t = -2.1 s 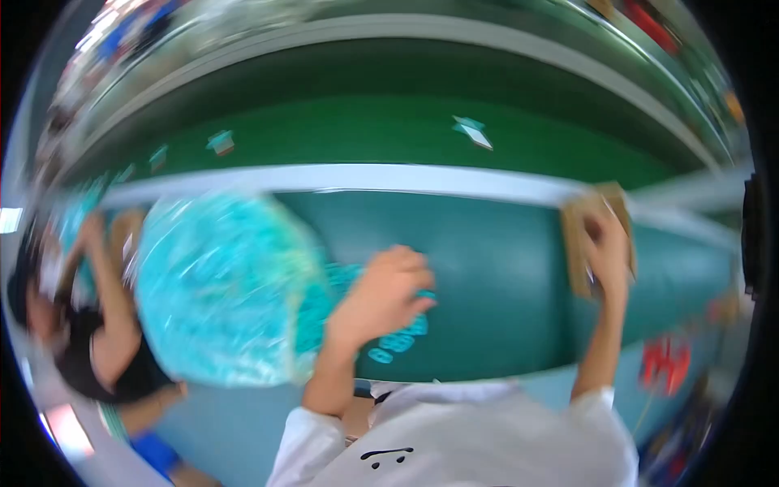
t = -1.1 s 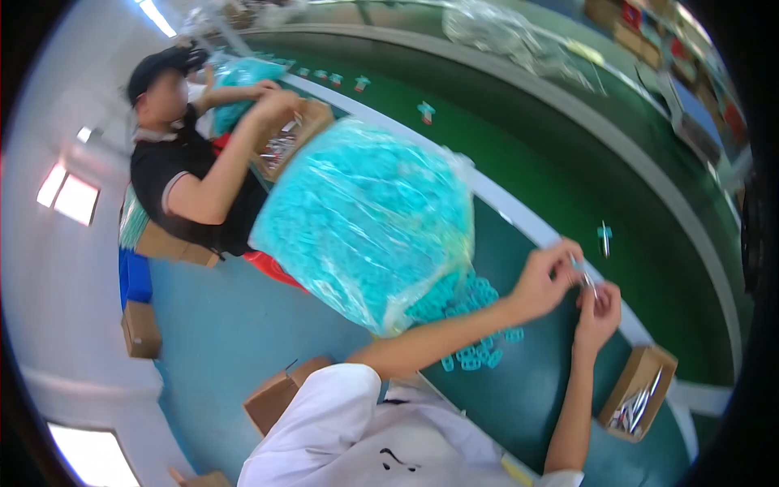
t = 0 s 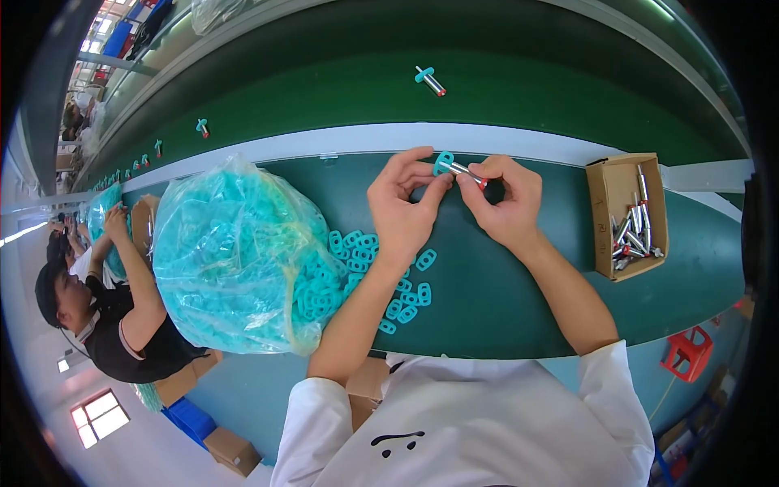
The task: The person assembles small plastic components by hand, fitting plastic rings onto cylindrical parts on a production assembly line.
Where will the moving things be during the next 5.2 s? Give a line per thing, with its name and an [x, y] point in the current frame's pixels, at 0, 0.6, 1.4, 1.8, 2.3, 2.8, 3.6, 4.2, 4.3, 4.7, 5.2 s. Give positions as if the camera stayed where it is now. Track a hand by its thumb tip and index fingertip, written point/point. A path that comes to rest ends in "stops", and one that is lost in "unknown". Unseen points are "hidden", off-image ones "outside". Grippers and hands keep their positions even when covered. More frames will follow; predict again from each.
metal cylinder with red cap: [469, 174] [460, 175] [461, 172] [457, 167] [457, 172] [456, 171] [448, 177] [459, 183] [460, 179] [473, 174] [465, 181]
left hand: [445, 176]/[437, 159] [442, 179]/[441, 155] [440, 175]/[446, 155] [438, 169]/[443, 152] [436, 176]/[434, 158] [439, 174]/[441, 149] [435, 160]/[449, 154] [440, 162]/[452, 155] [441, 162]/[453, 155] [444, 166]/[457, 157] [443, 168]/[456, 160]
right hand: [463, 180]/[474, 175] [455, 182]/[465, 174] [450, 177]/[460, 168] [453, 178]/[461, 160] [453, 182]/[462, 172] [452, 184]/[460, 170] [454, 189]/[454, 170] [450, 194]/[458, 172] [450, 190]/[463, 172] [458, 181]/[476, 170] [453, 187]/[469, 180]

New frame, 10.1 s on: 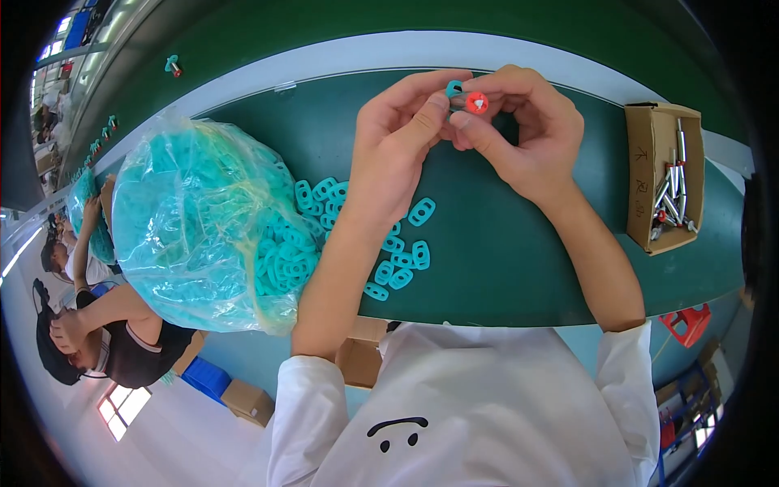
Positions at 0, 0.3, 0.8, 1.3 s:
teal plastic ring: [454, 90] [455, 98] [452, 111] [457, 96]
metal cylinder with red cap: [471, 102] [463, 119] [479, 124] [482, 109]
left hand: [443, 94]/[464, 73] [437, 89]/[466, 79] [439, 91]/[469, 87] [447, 93]/[474, 86]
right hand: [458, 117]/[467, 90] [449, 129]/[464, 108] [453, 132]/[476, 111] [463, 120]/[479, 100]

